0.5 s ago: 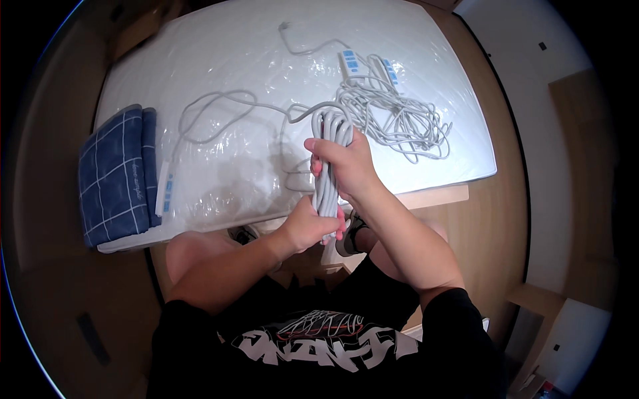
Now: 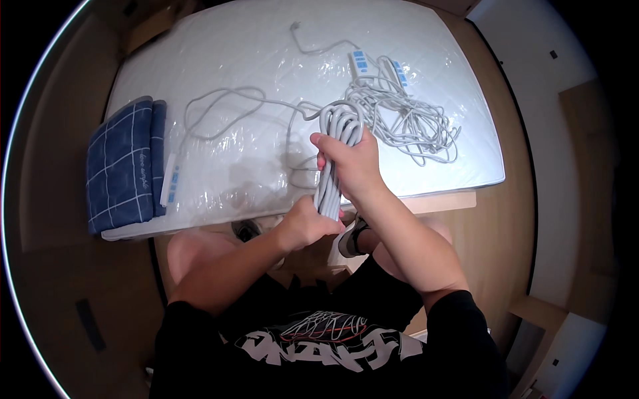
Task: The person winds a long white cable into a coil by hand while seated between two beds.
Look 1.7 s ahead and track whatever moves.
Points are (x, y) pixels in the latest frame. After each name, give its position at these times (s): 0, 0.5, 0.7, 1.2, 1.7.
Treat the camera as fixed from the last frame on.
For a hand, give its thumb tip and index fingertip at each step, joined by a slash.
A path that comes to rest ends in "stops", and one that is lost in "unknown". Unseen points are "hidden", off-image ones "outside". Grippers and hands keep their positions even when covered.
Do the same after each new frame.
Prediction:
coiled white cable: (334, 166) (336, 164) (330, 167) (307, 185) (292, 195)
left hand: (339, 228)/(336, 214) (342, 224)/(338, 215) (341, 221)/(329, 182) (334, 200)/(326, 168) (315, 219)/(307, 206)
right hand: (315, 138)/(327, 136) (317, 139)/(326, 137) (308, 146)/(320, 143) (286, 167)/(301, 146) (310, 129)/(304, 105)

